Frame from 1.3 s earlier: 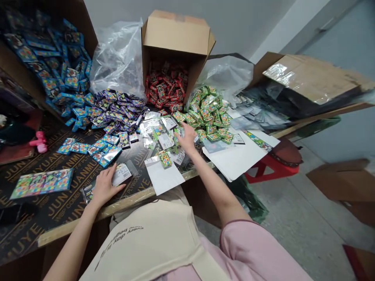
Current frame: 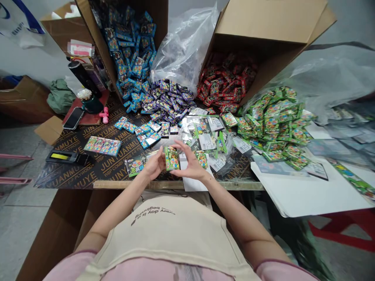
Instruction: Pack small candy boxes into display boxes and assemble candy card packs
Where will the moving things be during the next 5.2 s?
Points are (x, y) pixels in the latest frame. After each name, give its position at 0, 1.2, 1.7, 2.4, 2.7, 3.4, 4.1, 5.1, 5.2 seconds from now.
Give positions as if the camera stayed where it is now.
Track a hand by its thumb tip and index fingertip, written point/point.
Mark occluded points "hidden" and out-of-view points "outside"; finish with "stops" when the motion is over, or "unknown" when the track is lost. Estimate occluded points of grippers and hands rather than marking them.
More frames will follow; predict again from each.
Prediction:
clear candy bag with green card: (141, 165) (149, 163) (164, 161) stops
left hand: (166, 149)/(173, 157) (155, 172)/(154, 147) (155, 142)/(161, 143) (164, 145)/(160, 145) (164, 146)/(162, 145) (169, 149)/(167, 151) (165, 148)/(165, 149) stops
right hand: (169, 172)/(172, 142) (169, 171)/(165, 146) (169, 136)/(174, 132) (174, 141)/(172, 142) (171, 143)/(172, 144) (187, 154)/(186, 155) (176, 140)/(180, 141) (164, 145)/(166, 141) (167, 141)/(168, 135)

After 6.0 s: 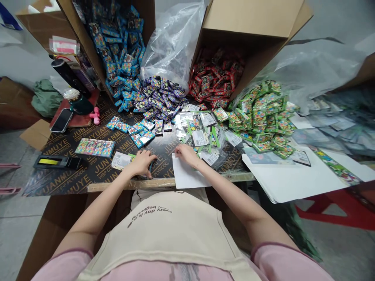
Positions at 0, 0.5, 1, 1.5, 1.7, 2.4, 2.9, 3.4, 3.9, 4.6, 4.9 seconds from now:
clear candy bag with green card: (130, 162) (134, 160) (149, 160) (150, 162) (151, 162) (148, 163) (149, 161) (95, 146) (97, 145) (101, 137) (101, 137)
clear candy bag with green card: hidden hidden hidden hidden hidden hidden hidden (196, 130) (198, 133) (153, 149) (156, 159)
left hand: (150, 177)/(156, 160) (140, 142)/(138, 139) (145, 145)/(146, 143) (146, 146)/(149, 144) (147, 147)/(148, 146) (150, 147)/(147, 148) (148, 151)/(144, 146) (110, 156)/(114, 148) (114, 157)/(102, 140) (135, 143)/(155, 136) (147, 148)/(161, 147)
right hand: (178, 154)/(176, 155) (178, 155)/(176, 156) (178, 155)/(176, 159) (176, 152)/(178, 153) (171, 139)/(175, 137) (147, 144)/(143, 133) (157, 134)/(156, 132) (190, 135)/(200, 123) (199, 126)/(206, 115) (161, 142)/(168, 135) (154, 149)/(164, 131)

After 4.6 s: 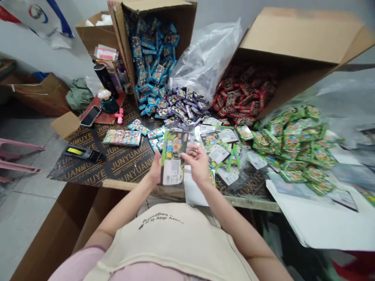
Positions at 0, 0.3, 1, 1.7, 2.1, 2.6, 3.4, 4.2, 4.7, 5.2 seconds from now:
clear candy bag with green card: (174, 158) (177, 168) (173, 177) (173, 171) (170, 161) (175, 166) (182, 173) (168, 157) (148, 170) (142, 169)
blue candy box: hidden hidden hidden hidden hidden hidden hidden hidden (163, 146) (165, 164)
left hand: (161, 149)/(178, 144) (170, 156)/(182, 157) (181, 176)/(185, 162) (176, 164)/(170, 172) (171, 156)/(165, 163) (170, 153)/(174, 151) (181, 158)/(177, 154) (152, 150)/(151, 149) (137, 160)/(134, 159) (165, 158)/(162, 158)
right hand: (184, 152)/(191, 146) (175, 158)/(190, 142) (177, 171)/(185, 166) (179, 160)/(177, 158) (176, 171)/(177, 164) (181, 150)/(181, 149) (188, 156)/(187, 154) (178, 145)/(178, 133) (159, 151)/(163, 135) (168, 178)/(171, 163)

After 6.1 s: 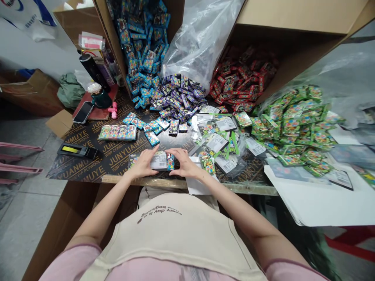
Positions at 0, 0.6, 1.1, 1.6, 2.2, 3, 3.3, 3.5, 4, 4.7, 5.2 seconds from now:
purple candy box: (173, 127) (175, 128) (164, 158) (174, 152) hidden hidden hidden hidden hidden hidden hidden
red candy box: hidden hidden hidden hidden hidden (222, 101) (180, 149) (179, 156) (177, 159) hidden hidden
left hand: (156, 170)/(158, 144) (160, 171)/(161, 149) (164, 158)/(166, 152) (158, 172)/(159, 146) (161, 165)/(156, 142) (172, 156)/(169, 145) (181, 140)/(180, 141) (176, 153)/(177, 150) (160, 170)/(160, 143) (162, 167)/(163, 149) (163, 166)/(165, 152)
right hand: (167, 175)/(166, 151) (172, 133)/(171, 124) (175, 155)/(167, 151) (176, 160)/(173, 143) (173, 156)/(172, 140) (221, 106)/(222, 98) (178, 159)/(180, 137) (180, 165)/(177, 140) (175, 170)/(174, 145) (215, 153)/(219, 138) (257, 130)/(260, 125)

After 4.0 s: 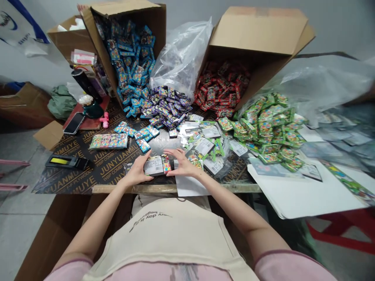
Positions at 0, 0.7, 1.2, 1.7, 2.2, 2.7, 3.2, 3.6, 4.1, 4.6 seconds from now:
clear candy bag with green card: (146, 166) (145, 168) (146, 168) (145, 170) (138, 170) (138, 170) (138, 170) (146, 166) (156, 158) (160, 164)
green candy box: hidden hidden (244, 129) (212, 143) (167, 158) (166, 155) (167, 158) (170, 159) hidden hidden
left hand: (151, 175)/(150, 149) (154, 172)/(154, 155) (154, 172)/(155, 158) (173, 163)/(170, 152) (168, 154)/(167, 155) (170, 165)/(163, 147) (163, 159)/(167, 159) (153, 176)/(152, 152) (158, 157)/(146, 142) (154, 146)/(155, 143)
right hand: (165, 174)/(163, 150) (202, 155)/(204, 141) (237, 132)/(239, 128) (212, 148)/(212, 142) (171, 170)/(172, 147) (172, 155)/(173, 148) (166, 167)/(166, 148) (166, 172)/(168, 152) (167, 145)/(171, 136) (168, 143)/(170, 137)

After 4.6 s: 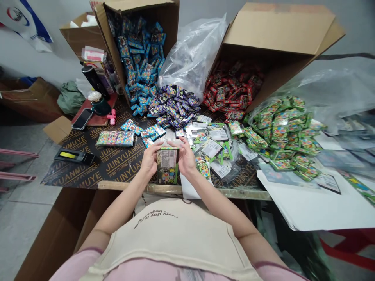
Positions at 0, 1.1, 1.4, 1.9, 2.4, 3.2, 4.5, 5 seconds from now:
clear candy bag with green card: (168, 165) (171, 166) (171, 166) (167, 164) (169, 164) (169, 166) (139, 171) (162, 163)
left hand: (162, 146)/(163, 142) (170, 151)/(167, 153) (168, 153)/(173, 152) (166, 144)/(168, 143) (167, 147)/(167, 146) (171, 148)/(168, 150) (159, 171)/(160, 164) (160, 147)/(160, 144)
right hand: (177, 143)/(179, 138) (177, 151)/(175, 152) (191, 150)/(188, 146) (193, 161)/(192, 165) (185, 144)/(187, 146) (168, 145)/(173, 146) (198, 162)/(197, 161) (197, 165)/(197, 165)

